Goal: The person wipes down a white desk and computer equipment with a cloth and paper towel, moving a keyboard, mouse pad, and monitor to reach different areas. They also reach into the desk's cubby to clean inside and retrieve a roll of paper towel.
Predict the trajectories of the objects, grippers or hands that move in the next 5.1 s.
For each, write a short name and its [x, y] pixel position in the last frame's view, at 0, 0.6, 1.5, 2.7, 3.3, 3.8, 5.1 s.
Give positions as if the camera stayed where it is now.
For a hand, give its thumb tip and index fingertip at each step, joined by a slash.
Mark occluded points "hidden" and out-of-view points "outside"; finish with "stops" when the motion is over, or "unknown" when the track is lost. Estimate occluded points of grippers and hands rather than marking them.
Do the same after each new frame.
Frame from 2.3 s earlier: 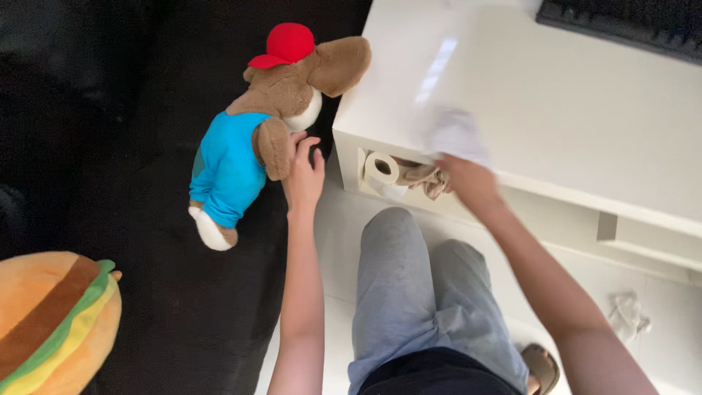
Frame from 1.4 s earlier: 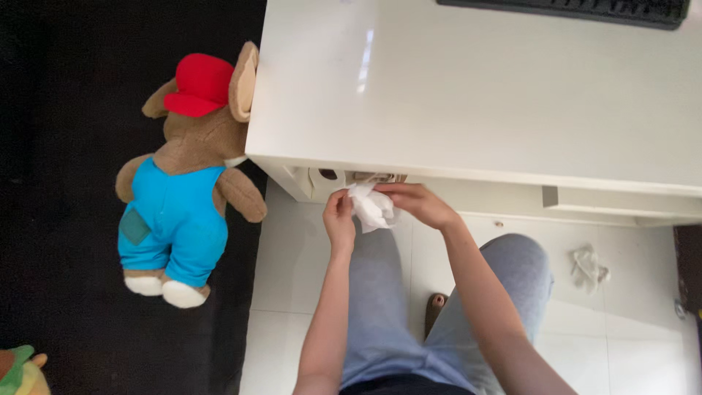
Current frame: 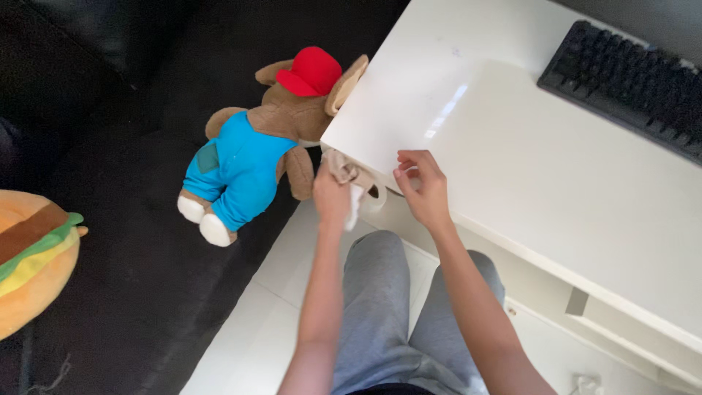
crumpled white paper towel: [353, 206] [372, 221] [408, 256] hidden hidden [685, 251] outside
beige cloth: [341, 168] [375, 188] [375, 230] hidden hidden hidden hidden
left hand: [344, 170]/[342, 162] [367, 192]/[366, 183] [421, 211]/[420, 201] [451, 178]/[451, 174] [461, 184]/[467, 180] [628, 242]/[632, 239] outside
right hand: [397, 170]/[400, 154] [406, 165]/[408, 148] [402, 181]/[399, 171] [520, 214]/[544, 188] [397, 155]/[394, 137] [662, 218]/[698, 201] outside

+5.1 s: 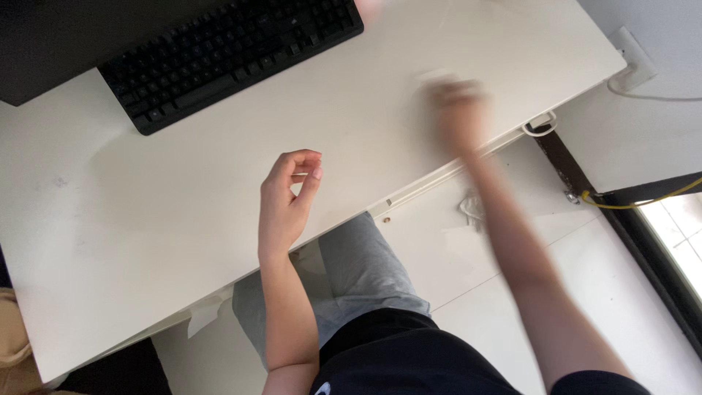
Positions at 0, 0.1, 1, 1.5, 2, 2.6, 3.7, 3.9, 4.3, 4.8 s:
crumpled white paper towel: [439, 83] [500, 73] [409, 128] [432, 179] [418, 125] [459, 109] [627, 9] [668, 57] outside [376, 24]
black keyboard: [233, 57] [233, 57] [233, 57] [233, 57] [233, 57] [233, 57] [233, 57] [233, 57] [233, 57] [252, 42]
left hand: [319, 166]/[318, 157] [340, 163]/[339, 155] [390, 169]/[389, 160] [428, 160]/[431, 155] [519, 122]/[520, 117] outside outside outside [456, 5]/outside [204, 79]/[168, 67]
right hand: [434, 111]/[429, 97] [475, 106]/[474, 85] [433, 154]/[430, 137] [414, 185]/[405, 167] [453, 146]/[455, 130] [444, 106]/[443, 93] [610, 28]/[612, 21] [644, 66]/[643, 55] [456, 6]/outside [382, 33]/[382, 4]

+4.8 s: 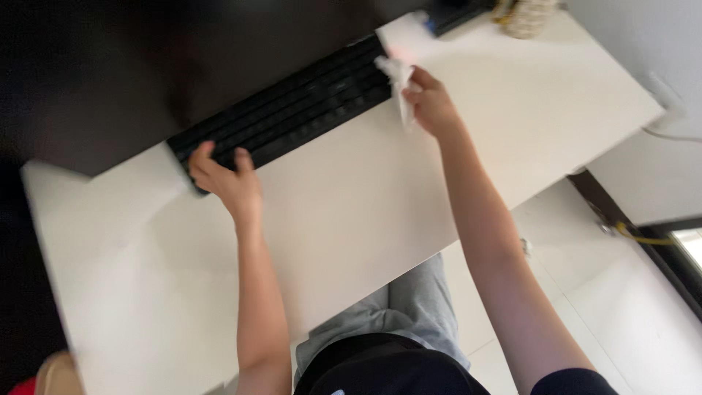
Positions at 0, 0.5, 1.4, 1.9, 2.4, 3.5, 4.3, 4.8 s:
crumpled white paper towel: [399, 86] [409, 113] [273, 124] [124, 26] outside [554, 124] [540, 123] [492, 99]
black keyboard: [291, 115] [307, 143] [297, 157] [297, 157] [297, 157] [297, 157] [278, 171] [275, 173]
black mouse pad: hidden hidden hidden outside outside [492, 112] [479, 112] [483, 114]
left hand: [247, 151]/[216, 143] [229, 186]/[193, 186] [263, 137]/[239, 109] unknown
right hand: [406, 93]/[404, 68] [413, 121]/[409, 104] [290, 121]/[269, 111] [165, 45]/[140, 34] outside [559, 128]/[565, 119] [542, 131]/[546, 121] [511, 107]/[505, 92]

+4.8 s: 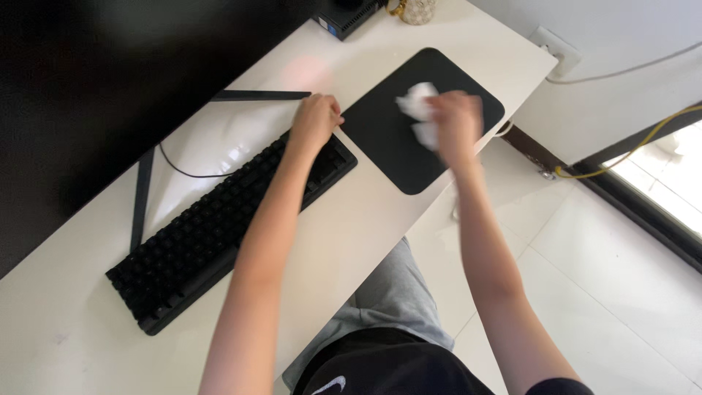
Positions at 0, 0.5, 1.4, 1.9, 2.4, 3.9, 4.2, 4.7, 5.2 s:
crumpled white paper towel: [421, 111] [387, 96] [397, 160] [417, 65] [401, 152] [405, 142] [404, 144] [441, 117] [449, 74]
black keyboard: [225, 228] [225, 228] [225, 228] [225, 228] [225, 228] [224, 226] [237, 216] [248, 216] [251, 214]
black mouse pad: [419, 123] [421, 124] [428, 117] [420, 132] [423, 121] [403, 115] stops
left hand: [342, 120]/[333, 112] [343, 115]/[340, 110] [345, 113]/[343, 111] [379, 113]/[372, 86] [397, 127]/[380, 98] [315, 207]/[295, 126] [328, 197]/[306, 112] [343, 184]/[323, 105] [344, 184]/[325, 106]
right hand: [441, 116]/[432, 102] [393, 124]/[384, 116] [407, 147]/[386, 144] [409, 93]/[403, 79] [423, 154]/[419, 144] [419, 137]/[407, 124] [422, 134]/[412, 124] [459, 112]/[455, 106] [460, 71]/[467, 72]

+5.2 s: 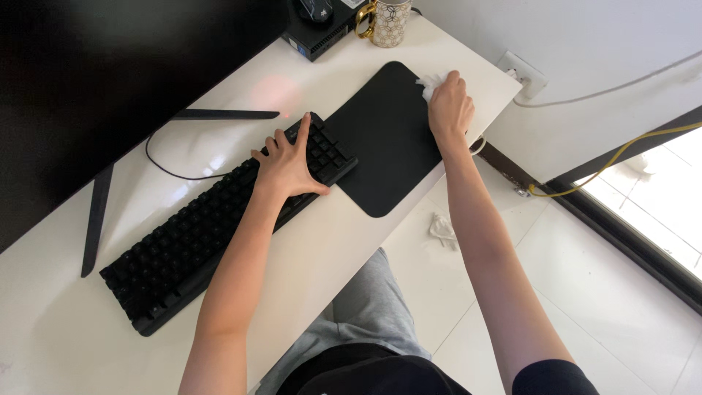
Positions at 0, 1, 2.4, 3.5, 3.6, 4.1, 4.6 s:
crumpled white paper towel: [431, 87] [413, 80] outside outside outside outside outside
black keyboard: [227, 225] [227, 222] [228, 192] stops
left hand: [324, 195]/[306, 115] [326, 188]/[294, 114] outside outside outside outside outside
right hand: [442, 85]/[449, 86] [425, 78]/[425, 71] unknown

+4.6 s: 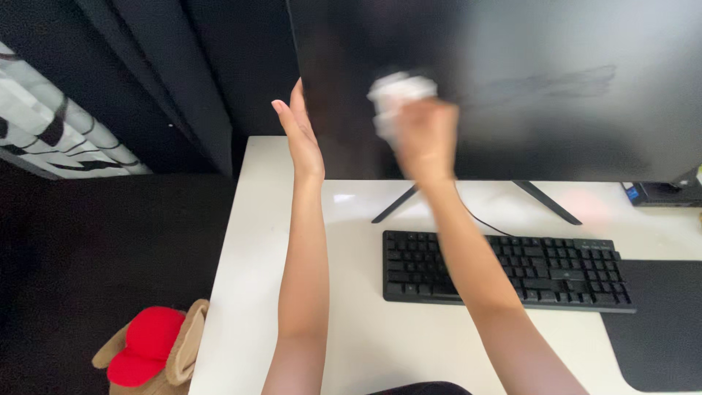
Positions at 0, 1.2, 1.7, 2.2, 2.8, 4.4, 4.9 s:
crumpled white paper towel: [396, 99] [391, 145] [417, 92] [472, 26] hidden hidden [686, 135]
left hand: [279, 107]/[308, 75] [350, 132]/[321, 87] unknown
right hand: [413, 109]/[413, 118] [406, 162]/[405, 154] [412, 123]/[402, 100] [475, 51]/[477, 44] outside [547, 178]/[560, 168] [672, 160]/outside

